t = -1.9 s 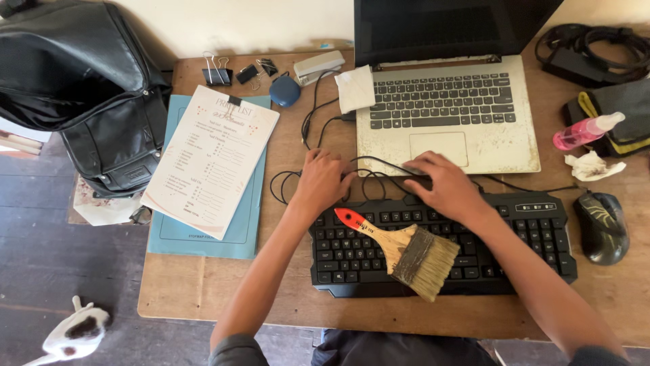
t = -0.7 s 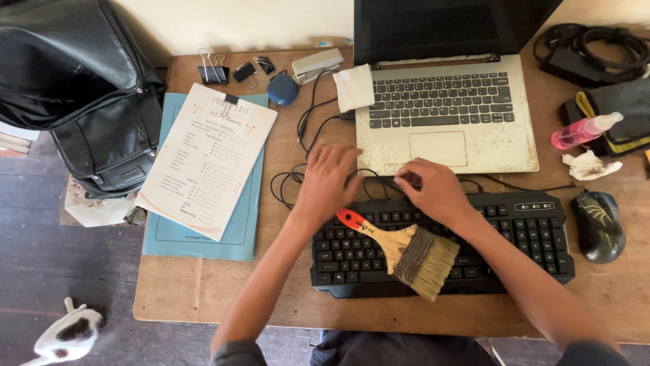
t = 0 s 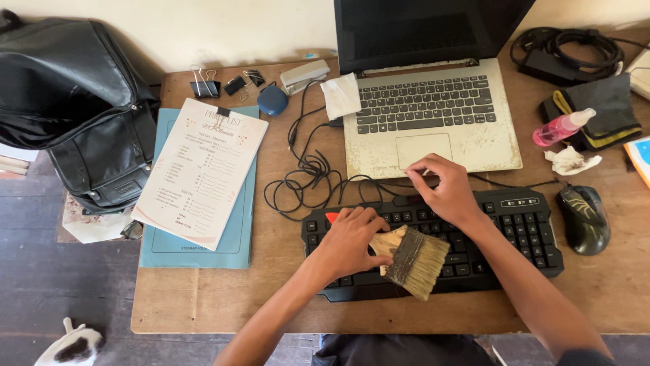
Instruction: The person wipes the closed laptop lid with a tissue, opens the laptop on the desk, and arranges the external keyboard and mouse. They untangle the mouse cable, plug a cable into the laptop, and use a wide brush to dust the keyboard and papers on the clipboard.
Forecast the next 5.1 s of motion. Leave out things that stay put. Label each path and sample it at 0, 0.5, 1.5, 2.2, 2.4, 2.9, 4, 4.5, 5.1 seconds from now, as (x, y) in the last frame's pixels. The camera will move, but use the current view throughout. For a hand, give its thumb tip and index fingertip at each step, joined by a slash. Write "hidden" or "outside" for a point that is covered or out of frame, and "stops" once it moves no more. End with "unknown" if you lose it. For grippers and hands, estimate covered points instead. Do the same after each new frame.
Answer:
wide paintbrush with red-tipped handle: (402, 253) (403, 255) (378, 138) (284, 111) (280, 110) (283, 110) (418, 160) (414, 161) (412, 162)
folded white tissue: (340, 96) (340, 96) (340, 96) (340, 96) (336, 94) (337, 91) (597, 155) (588, 158) (595, 167)
left hand: (390, 263)/(384, 230) (398, 291)/(408, 220) (398, 138)/(386, 129) (301, 109)/(288, 93) (297, 105)/(283, 91) (299, 108)/(286, 90) (442, 168)/(440, 143) (439, 166)/(437, 141) (435, 167)/(432, 142)
right hand: (411, 173)/(409, 171) (407, 170)/(405, 168) (423, 141)/(419, 126) (390, 129)/(390, 115) (355, 123)/(352, 98) (345, 95)/(341, 88) (618, 154)/(625, 153) (594, 159)/(613, 152) (562, 188)/(579, 171)

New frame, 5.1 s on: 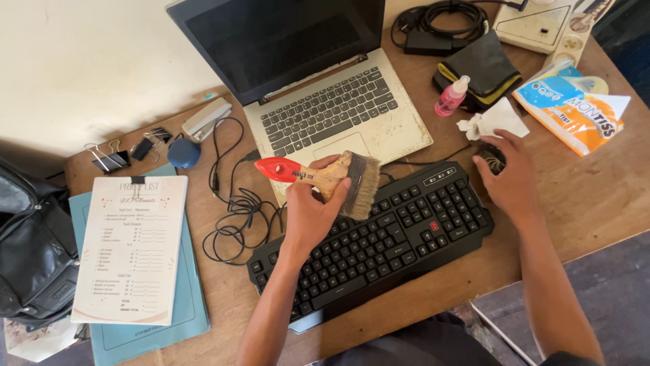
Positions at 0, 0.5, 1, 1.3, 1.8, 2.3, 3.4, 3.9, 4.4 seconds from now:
wide paintbrush with red-tipped handle: (329, 180) (311, 181) (300, 178) (289, 176) (270, 170) (260, 170) (160, 177) (149, 187) (148, 195)
left hand: (347, 181)/(338, 158) (333, 180)/(322, 156) (322, 179)/(311, 158) (292, 162)/(293, 160) (277, 158)/(279, 157) (268, 160)/(268, 157) (161, 179)/(161, 173) (160, 187)/(147, 186) (166, 172)/(153, 208)
right hand: (477, 159)/(486, 140) (460, 157)/(459, 143) (467, 151)/(470, 148) (430, 144)/(434, 131) (405, 142)/(414, 118) (395, 149)/(403, 121) (349, 203)/(359, 196) (323, 185)/(328, 182) (299, 189)/(305, 186)

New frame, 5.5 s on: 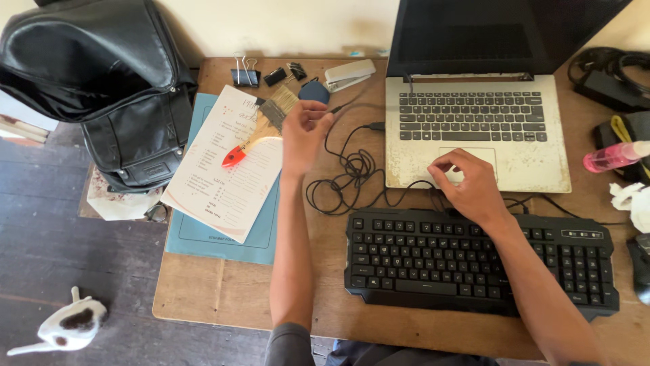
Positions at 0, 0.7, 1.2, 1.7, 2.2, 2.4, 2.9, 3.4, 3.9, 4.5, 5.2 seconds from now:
black USB cable: (351, 167) (350, 169) (346, 168) (337, 164) (310, 174) (311, 175) (313, 172) (312, 172) (346, 168) stops
left hand: (329, 115)/(323, 107) (210, 107)/(192, 103) (432, 152)/(434, 132) (410, 155)/(414, 144) (367, 144)/(365, 136) (363, 147)/(362, 138) (371, 142)/(372, 133) (371, 143)/(372, 133) (367, 117)/(367, 108) stops
right hand: (432, 170)/(434, 167) (434, 170)/(435, 167) (434, 147)/(418, 152) (428, 152)/(420, 145) (495, 149)/(493, 139) (532, 149)/(535, 138) (536, 155)/(553, 142) (535, 155)/(550, 144) stops

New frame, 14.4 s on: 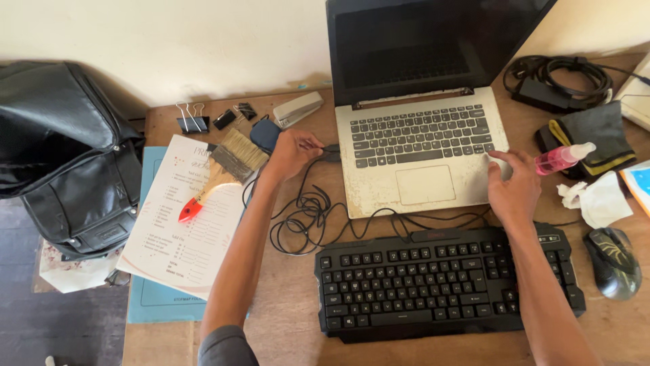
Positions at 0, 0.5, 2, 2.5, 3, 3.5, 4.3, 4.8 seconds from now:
wide paintbrush with red-tipped handle: (224, 169) (224, 169) (224, 169) (224, 169) (224, 169) (224, 169) (230, 167) (257, 160)
black external keyboard: (449, 283) (449, 283) (449, 283) (449, 283) (452, 276) (451, 267) (454, 281) (454, 281)
left hand: (320, 151)/(319, 147) (320, 151)/(320, 145) (368, 215)/(361, 177) (409, 269)/(388, 237) (438, 323)/(421, 256) (437, 318)/(419, 250) (219, 195)/(208, 183) (237, 195)/(227, 182)
right hand: (491, 165)/(491, 153) (489, 166)/(493, 156) (476, 213)/(495, 165) (492, 222)/(499, 217) (492, 210)/(499, 214) (503, 205)/(505, 203) (422, 223)/(417, 218) (425, 222)/(422, 211)

